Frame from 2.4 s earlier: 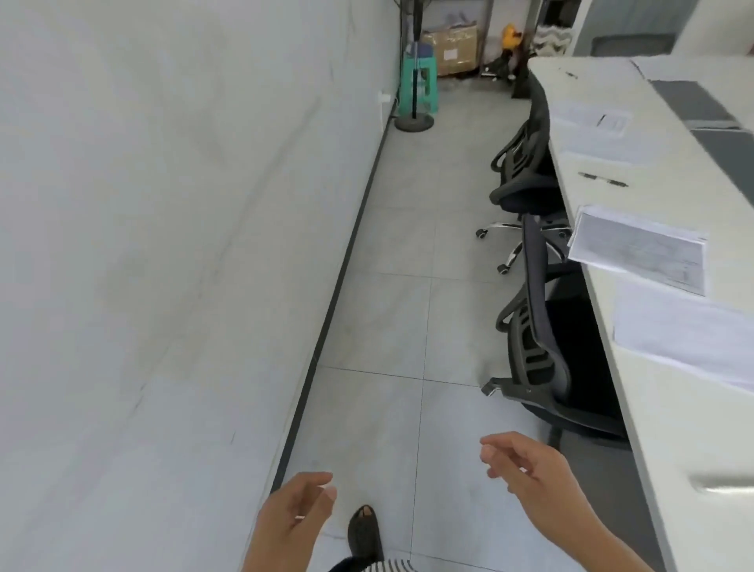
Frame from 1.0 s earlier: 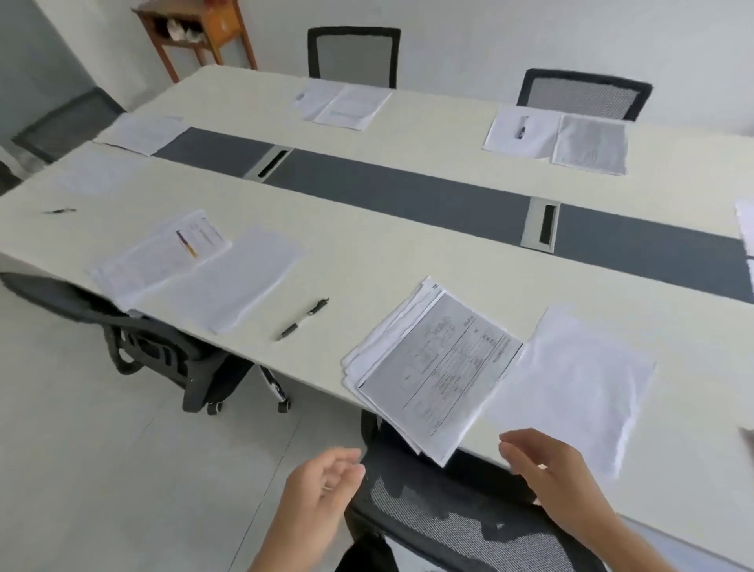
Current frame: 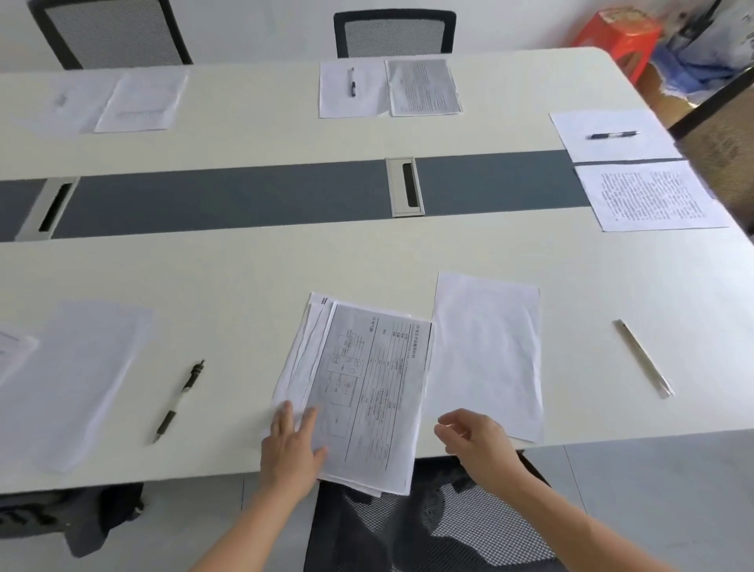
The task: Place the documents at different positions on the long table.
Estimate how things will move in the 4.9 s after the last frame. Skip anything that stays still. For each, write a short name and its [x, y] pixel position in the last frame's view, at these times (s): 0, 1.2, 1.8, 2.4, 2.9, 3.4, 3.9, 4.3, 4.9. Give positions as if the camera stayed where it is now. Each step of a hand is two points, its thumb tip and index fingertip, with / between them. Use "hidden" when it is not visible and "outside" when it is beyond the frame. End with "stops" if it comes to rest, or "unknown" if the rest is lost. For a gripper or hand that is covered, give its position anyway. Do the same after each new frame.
paper stack with grey printed form: [359, 393] [329, 315] [345, 335] [356, 371] [349, 371] [348, 365] stops
blank white sheet: [488, 354] [488, 354] [488, 354] [488, 354] [488, 354] [473, 352] [469, 355] stops
white pen: [646, 357] [646, 357] [646, 357] [646, 357] [646, 357] [646, 357] [646, 357] [646, 357] [528, 325]
left hand: [326, 439]/[312, 399] [271, 335]/[264, 304] [299, 361]/[295, 342] [286, 425]/[280, 409] [326, 456]/[309, 404] [320, 437]/[311, 395] [333, 432]/[322, 390] [401, 406]/[387, 373] [401, 412]/[388, 381]
right hand: [436, 425]/[438, 419] [358, 328]/[359, 312] [360, 354]/[361, 334] [370, 361]/[380, 358] [399, 409]/[405, 385] [437, 415]/[440, 376] [447, 409]/[453, 373] [608, 380]/[631, 362] [535, 352]/[535, 351]

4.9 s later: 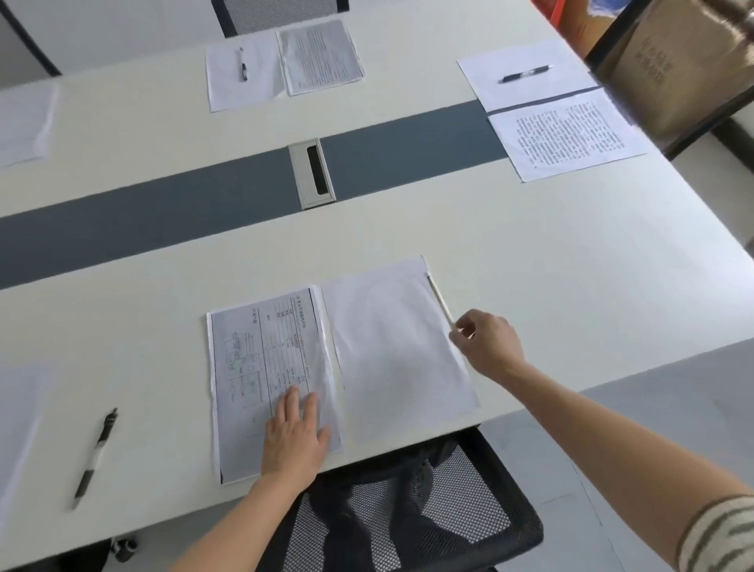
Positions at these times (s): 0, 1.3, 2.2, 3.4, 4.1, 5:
white pen: [444, 304] [386, 336] stops
blank white sheet: [18, 430] [18, 430] [18, 430] [18, 430] [18, 430] outside
left hand: [328, 421]/[314, 390] outside outside outside outside outside
right hand: [454, 331]/[457, 329] outside outside outside outside outside

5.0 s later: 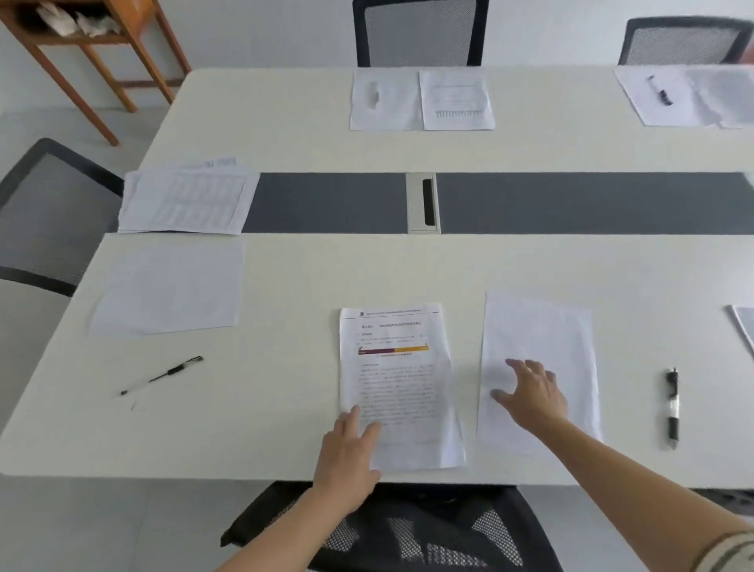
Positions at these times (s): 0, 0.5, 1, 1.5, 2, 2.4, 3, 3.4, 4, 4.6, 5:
paper stack with red and yellow stripe: [398, 387] [398, 357] stops
blank white sheet: [540, 372] [518, 385] [510, 384] [513, 368] stops
thick black and white pen: [673, 407] [673, 407] [673, 407] [673, 403] [503, 368] [503, 367] [500, 375] [500, 375] hidden hidden hidden
left hand: [380, 463]/[379, 415] [371, 451]/[377, 402] [381, 445]/[382, 401] [402, 437]/[392, 391] [403, 433]/[393, 388] [399, 435]/[392, 389] [376, 444]/[377, 433] outside outside outside outside
right hand: [492, 390]/[509, 360] [493, 437]/[499, 389] [489, 424]/[501, 381] [664, 422]/[674, 419] [510, 391]/[511, 383] [506, 392]/[512, 383] [497, 454]/[495, 444] outside outside outside outside

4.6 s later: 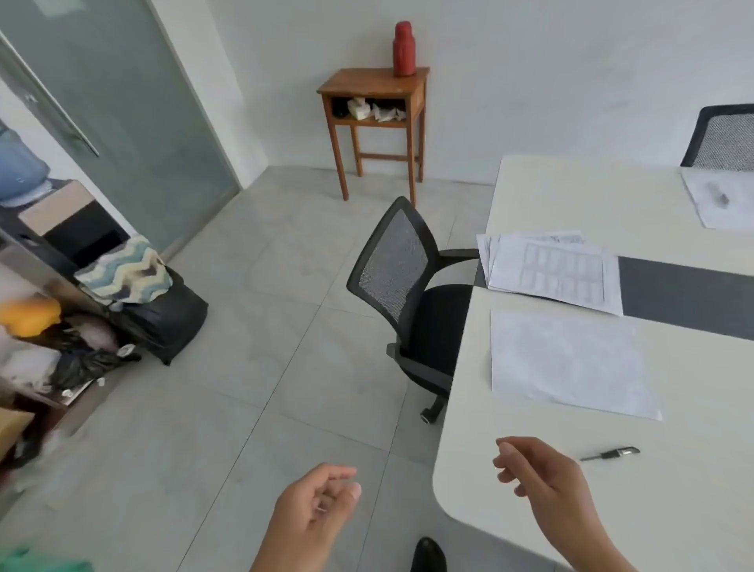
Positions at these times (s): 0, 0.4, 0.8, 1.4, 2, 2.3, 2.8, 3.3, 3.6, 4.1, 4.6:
paper stack with printed tables: [551, 271] [551, 271] [551, 271] [551, 271] [536, 266] [553, 238] [561, 221] [556, 254] [550, 259] stops
left hand: [357, 493]/[360, 480] [360, 340]/[364, 339] [387, 244]/[394, 245] [482, 240]/[487, 238] [474, 269]/[493, 264] [497, 233]/[506, 218] [535, 200]/[545, 195] [505, 225]/[511, 222] [491, 257]/[500, 252] [488, 268]/[505, 261] [500, 316]/[524, 321]
right hand: [503, 452]/[494, 455] [465, 321]/[459, 322] [459, 297]/[456, 294] [520, 271]/[534, 282] [555, 265]/[556, 280] [567, 237]/[564, 235] [570, 221]/[588, 211] [562, 265]/[567, 275] [554, 271]/[554, 284] [538, 291]/[557, 284] [543, 369]/[590, 379]

